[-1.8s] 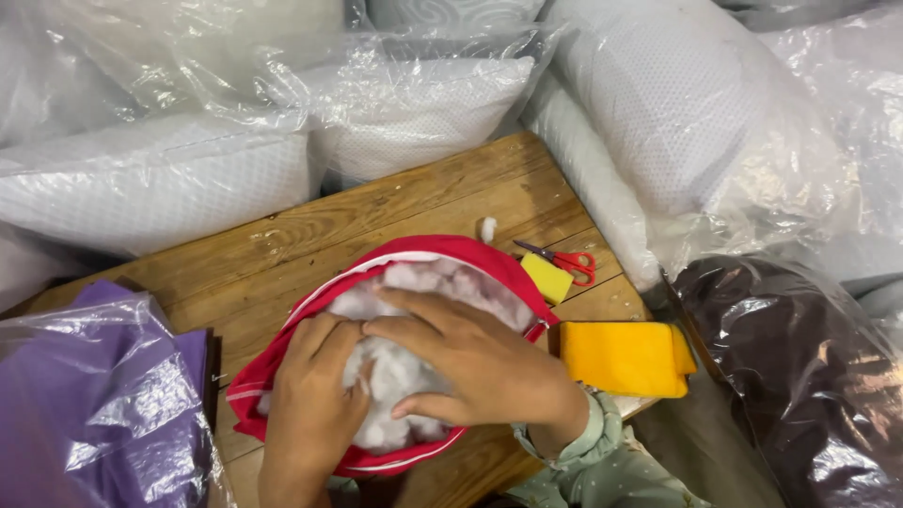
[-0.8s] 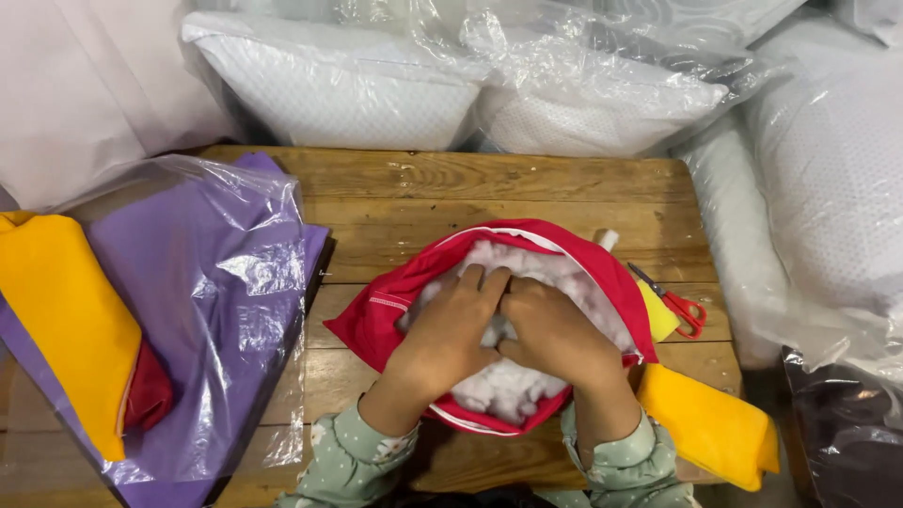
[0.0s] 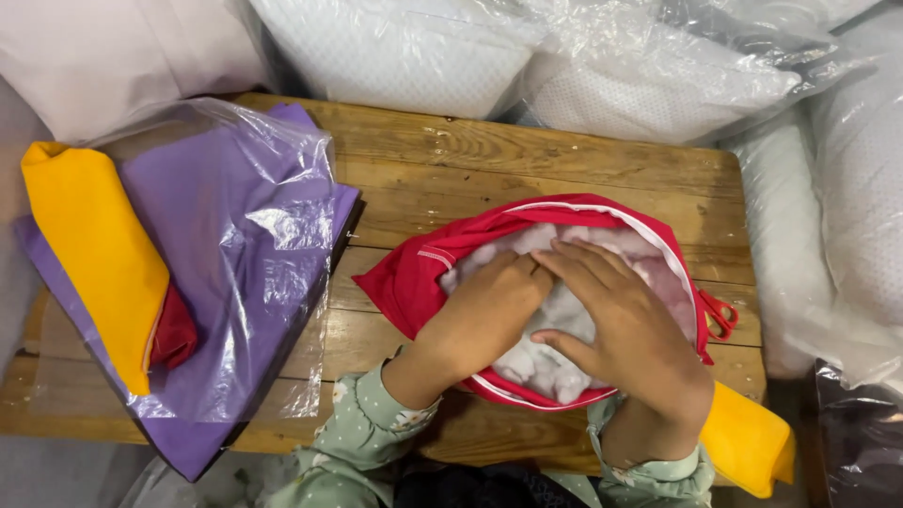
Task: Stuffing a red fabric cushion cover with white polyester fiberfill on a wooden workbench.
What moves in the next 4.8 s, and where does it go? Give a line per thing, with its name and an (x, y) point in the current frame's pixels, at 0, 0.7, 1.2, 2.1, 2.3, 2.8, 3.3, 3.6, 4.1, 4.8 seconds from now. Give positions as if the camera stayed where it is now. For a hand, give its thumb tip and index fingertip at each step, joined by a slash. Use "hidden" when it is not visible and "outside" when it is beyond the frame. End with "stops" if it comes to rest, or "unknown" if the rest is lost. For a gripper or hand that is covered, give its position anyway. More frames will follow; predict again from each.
left hand: (518, 306)/(546, 284) (525, 312)/(545, 300) (506, 306)/(533, 287) (532, 329)/(549, 244) (571, 372)/(610, 258) (598, 358)/(602, 250) (531, 302)/(544, 257) (512, 312)/(521, 280) (609, 383)/(624, 243) (552, 315)/(585, 252)
right hand: (539, 338)/(534, 260) (543, 335)/(560, 261) (624, 304)/(614, 304) (640, 306)/(645, 290) (572, 317)/(548, 282) (585, 298)/(594, 270) (610, 314)/(600, 270) (633, 302)/(610, 284) (612, 304)/(610, 285) (671, 331)/(659, 273)

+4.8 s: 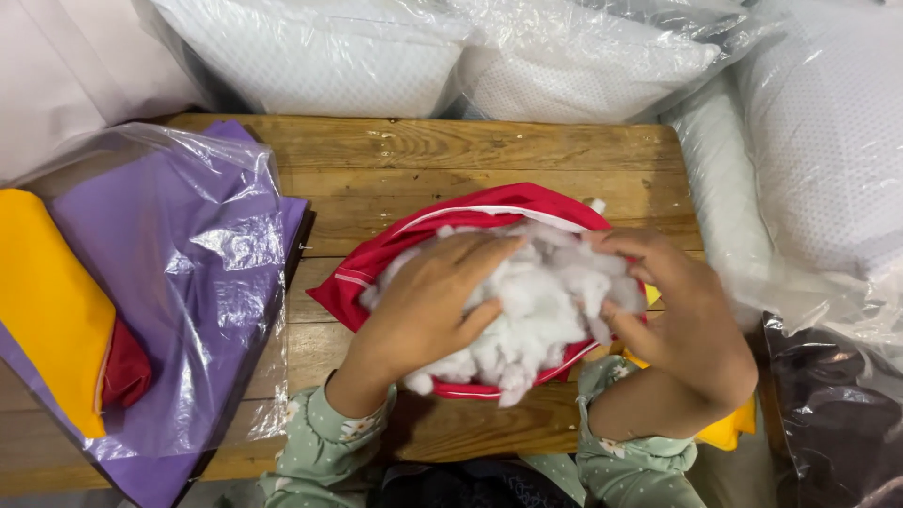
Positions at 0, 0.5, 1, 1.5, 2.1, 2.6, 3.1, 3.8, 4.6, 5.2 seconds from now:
mass of white fiberfill: (515, 303) (499, 292) (490, 277) (494, 283) (499, 297) (484, 298) (466, 283) (490, 287) (472, 280) (482, 277)
left hand: (501, 303)/(525, 238) (445, 314)/(454, 267) (463, 323)/(466, 238) (466, 332)/(479, 273) (464, 387)/(480, 300) (435, 328)/(443, 264) (408, 322)/(420, 296) (484, 365)/(484, 316) (435, 296)/(419, 277) (474, 333)/(465, 265)
right hand: (615, 304)/(597, 249) (566, 265)/(558, 252) (527, 292)/(516, 251) (505, 346)/(480, 301) (574, 332)/(559, 304) (541, 307)/(523, 279) (527, 316)/(503, 290) (515, 329)/(513, 300) (500, 318)/(498, 299) (489, 321)/(467, 289)

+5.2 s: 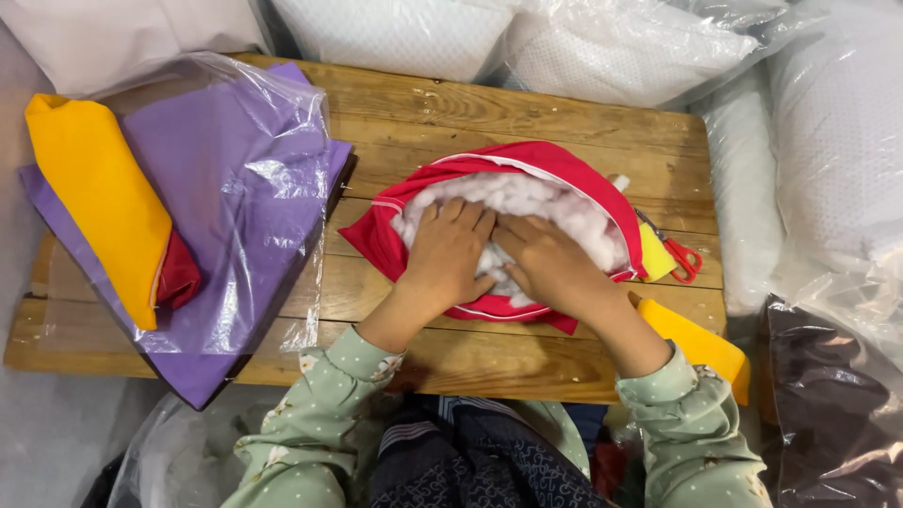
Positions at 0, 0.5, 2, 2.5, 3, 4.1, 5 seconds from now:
red fabric cushion cover: (497, 233) (499, 238) (513, 221) (513, 221) (513, 221) (499, 234) (499, 232)
mass of white fiberfill: (504, 231) (512, 235) (532, 208) (532, 208) (532, 208) (518, 240) (519, 235)
handful of white fiberfill: hidden hidden hidden (268, 417) (239, 458) (500, 183) hidden
left hand: (492, 279)/(490, 216) (520, 287)/(526, 226) (313, 396)/(287, 368) (286, 416)/(269, 386) (241, 447)/(229, 423) (493, 253)/(519, 166) (522, 244)/(541, 169)
right hand: (508, 266)/(492, 234) (547, 263)/(534, 231) (334, 484)/(326, 482) (379, 393)/(375, 394) (405, 393)/(401, 395) (539, 205)/(553, 177) (556, 251)/(566, 185)

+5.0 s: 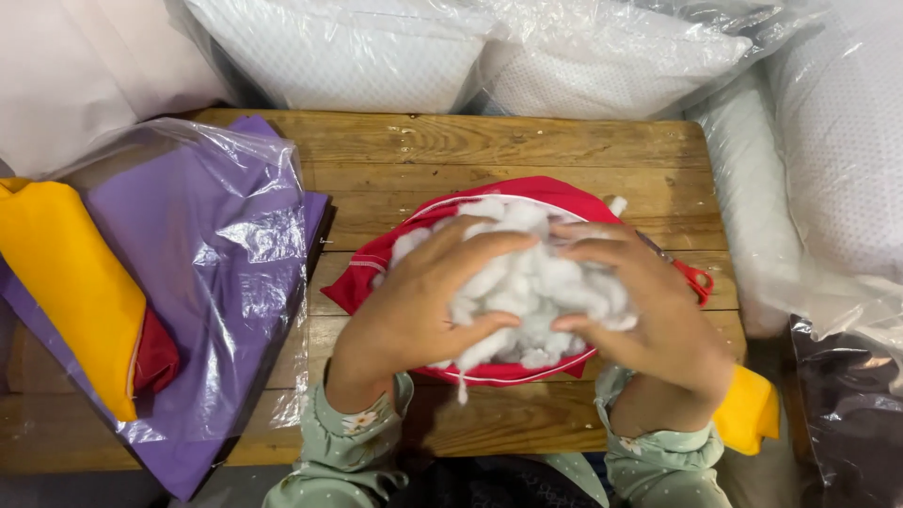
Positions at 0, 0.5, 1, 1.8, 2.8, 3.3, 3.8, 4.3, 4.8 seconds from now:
mass of white fiberfill: (515, 286) (511, 292) (502, 283) (497, 284) (510, 281) (498, 276) (505, 271) (503, 272) (524, 277)
left hand: (516, 324)/(529, 242) (461, 299)/(483, 268) (458, 316)/(479, 264) (450, 289)/(442, 277) (475, 300)/(478, 268) (479, 321)/(485, 277) (462, 361)/(450, 273) (370, 283)/(359, 252) (373, 313)/(354, 280)
right hand: (555, 330)/(559, 257) (574, 295)/(558, 283) (516, 295)/(493, 266) (573, 284)/(551, 249) (584, 309)/(569, 266) (525, 276)/(512, 274) (508, 362)/(494, 314) (488, 351)/(494, 328) (434, 329)/(415, 308)

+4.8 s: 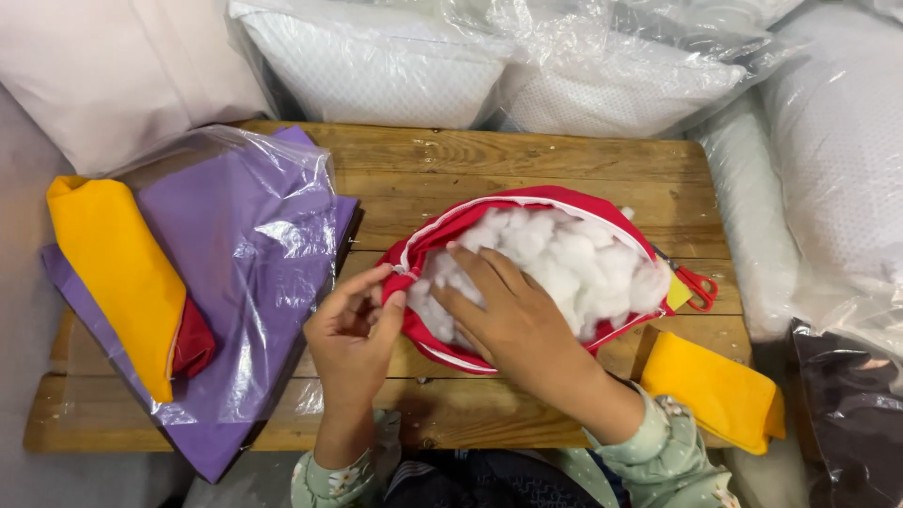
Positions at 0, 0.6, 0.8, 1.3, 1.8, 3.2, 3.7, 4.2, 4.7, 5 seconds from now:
red fabric cushion cover: (522, 279) (509, 272) (507, 280) (513, 268) (512, 270) (514, 276) (524, 260) (511, 278) (519, 276) (525, 265)
mass of white fiberfill: (540, 275) (530, 270) (525, 289) (533, 268) (526, 269) (526, 271) (537, 259) (528, 278) (530, 286) (538, 268)
left hand: (405, 298)/(389, 266) (532, 319)/(553, 256) (477, 283)/(493, 280) (560, 360)/(559, 289) (577, 311)/(586, 262) (472, 285)/(473, 272) (496, 311)/(496, 257) (489, 296)/(509, 275) (471, 304)/(484, 270) (513, 328)/(531, 241)
right hand: (461, 313)/(445, 292) (542, 288)/(538, 271) (582, 287)/(561, 283) (614, 283)/(615, 277) (647, 282)/(663, 256) (580, 277)/(570, 256) (587, 277)/(590, 255) (555, 298)/(560, 281) (596, 274)/(583, 242) (516, 310)/(512, 277)

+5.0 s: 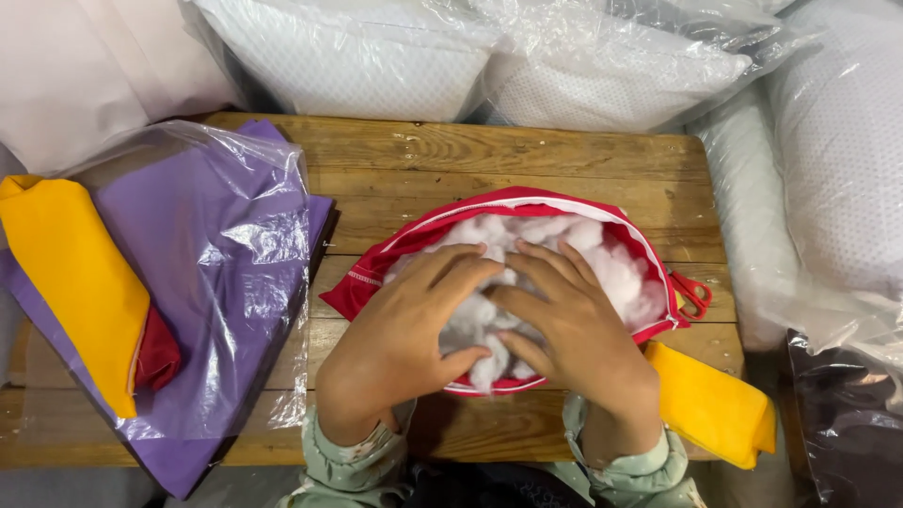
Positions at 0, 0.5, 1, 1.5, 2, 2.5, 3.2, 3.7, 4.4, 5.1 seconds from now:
red fabric cushion cover: (505, 288) (495, 294) (502, 299) (488, 309) (489, 292) (494, 289) (488, 289) (486, 268) (483, 276) (479, 266)
mass of white fiberfill: (519, 291) (512, 297) (524, 292) (505, 308) (510, 288) (511, 287) (492, 322) (500, 265) (487, 290) (500, 272)
left hand: (491, 358)/(510, 265) (478, 359)/(466, 265) (382, 242)/(399, 223) (371, 274)/(361, 228) (518, 362)/(531, 267) (507, 347)/(514, 273) (378, 332)/(404, 334) (467, 318)/(462, 226) (426, 297)/(428, 268) (497, 302)/(503, 266)
right hand: (497, 334)/(492, 298) (561, 316)/(561, 281) (452, 339)/(427, 282) (427, 359)/(411, 323) (515, 338)/(503, 310) (520, 322)/(498, 238) (601, 325)/(550, 290) (488, 330)/(479, 243) (566, 303)/(542, 271) (582, 304)/(573, 279)

